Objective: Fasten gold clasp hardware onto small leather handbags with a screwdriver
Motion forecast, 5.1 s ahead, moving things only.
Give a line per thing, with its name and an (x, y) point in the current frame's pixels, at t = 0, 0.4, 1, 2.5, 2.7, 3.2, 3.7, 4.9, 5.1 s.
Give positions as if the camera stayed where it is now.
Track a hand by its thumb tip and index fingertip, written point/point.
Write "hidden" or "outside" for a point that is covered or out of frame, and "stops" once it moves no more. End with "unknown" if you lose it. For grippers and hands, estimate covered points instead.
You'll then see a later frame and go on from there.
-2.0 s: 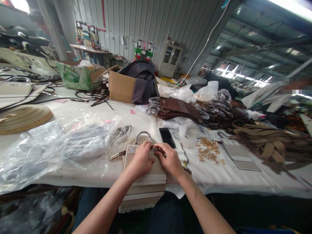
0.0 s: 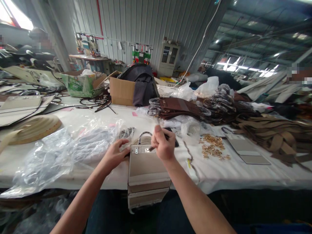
beige handbag panel: (149, 166) (146, 167) (144, 166) (145, 166) (143, 168) (145, 166) (144, 169) stops
dark metal screwdriver tool: (159, 142) (138, 142) (131, 140) (133, 141) (126, 144) (133, 134) (126, 140) (125, 142) (123, 144)
left hand: (130, 147)/(129, 142) (134, 151)/(136, 146) (132, 151)/(135, 147) stops
right hand: (158, 126)/(159, 143) (139, 126)/(141, 141) (132, 129)/(138, 143) (136, 119)/(144, 134) (130, 127)/(138, 142) (135, 112)/(143, 124) (127, 120)/(137, 132) (128, 124)/(136, 137) (127, 125)/(136, 139)

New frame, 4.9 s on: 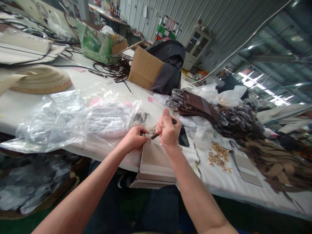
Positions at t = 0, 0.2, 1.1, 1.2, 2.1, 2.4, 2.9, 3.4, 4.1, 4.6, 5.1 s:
dark metal screwdriver tool: (163, 129) (160, 131) (194, 138) (194, 138) (195, 140) (196, 139) (190, 137) (190, 135) (197, 137) (177, 134) (191, 138)
left hand: (148, 139)/(149, 136) (148, 139)/(149, 136) (149, 138)/(150, 134) (149, 139)/(149, 133) (169, 141)/(167, 133) (168, 141)/(168, 131) (169, 141)/(171, 129) (169, 141)/(172, 140) stops
right hand: (163, 108)/(163, 126) (161, 110)/(162, 127) (202, 118)/(197, 136) (199, 120)/(195, 137) (197, 123)/(191, 138) (200, 122)/(195, 138) (188, 123)/(186, 139) (189, 119)/(188, 135) (201, 119)/(197, 136) (176, 112)/(182, 124) (192, 121)/(190, 137)

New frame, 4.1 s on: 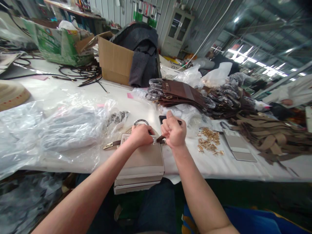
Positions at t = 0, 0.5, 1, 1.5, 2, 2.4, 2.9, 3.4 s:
dark metal screwdriver tool: (168, 131) (156, 130) (161, 134) (160, 134) (161, 124) (156, 127) (164, 132) (157, 135)
right hand: (166, 111)/(171, 130) (152, 106)/(160, 118) (158, 115)/(163, 132) (156, 116)/(162, 133) (158, 98)/(166, 117) (149, 103)/(160, 117) (159, 113)/(165, 130) (150, 118)/(157, 135)

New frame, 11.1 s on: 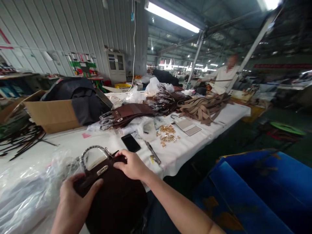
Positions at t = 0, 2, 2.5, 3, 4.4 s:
dark brown handbag panel: (115, 195) hidden hidden (112, 189) (103, 190)
small gold clasp: hidden hidden (173, 125) (116, 172) (120, 190)
right hand: (113, 169)/(113, 160) (173, 132)/(169, 132) (173, 128)/(171, 127) (116, 169)/(116, 170) (129, 185)/(120, 189)

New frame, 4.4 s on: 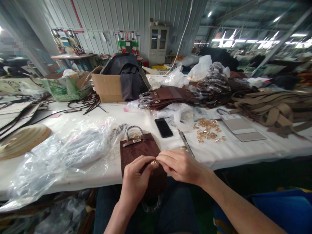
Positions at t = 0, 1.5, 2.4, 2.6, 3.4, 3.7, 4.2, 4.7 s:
small gold clasp: (155, 163) (159, 172) (159, 174) (160, 175) (160, 173) (158, 171) stops
left hand: (154, 163)/(158, 161) (160, 173)/(164, 174) (157, 174)/(165, 172) (158, 175)/(165, 174) (156, 173)/(162, 173) (155, 171)/(160, 171) (155, 172)/(159, 170) (155, 171)/(159, 168)
right hand: (163, 162)/(155, 162) (167, 174)/(165, 176) (166, 176)/(162, 177) (166, 178)/(160, 179) (162, 170)/(161, 176) (158, 174)/(158, 172) (158, 174)/(158, 173) (157, 174)/(156, 175)

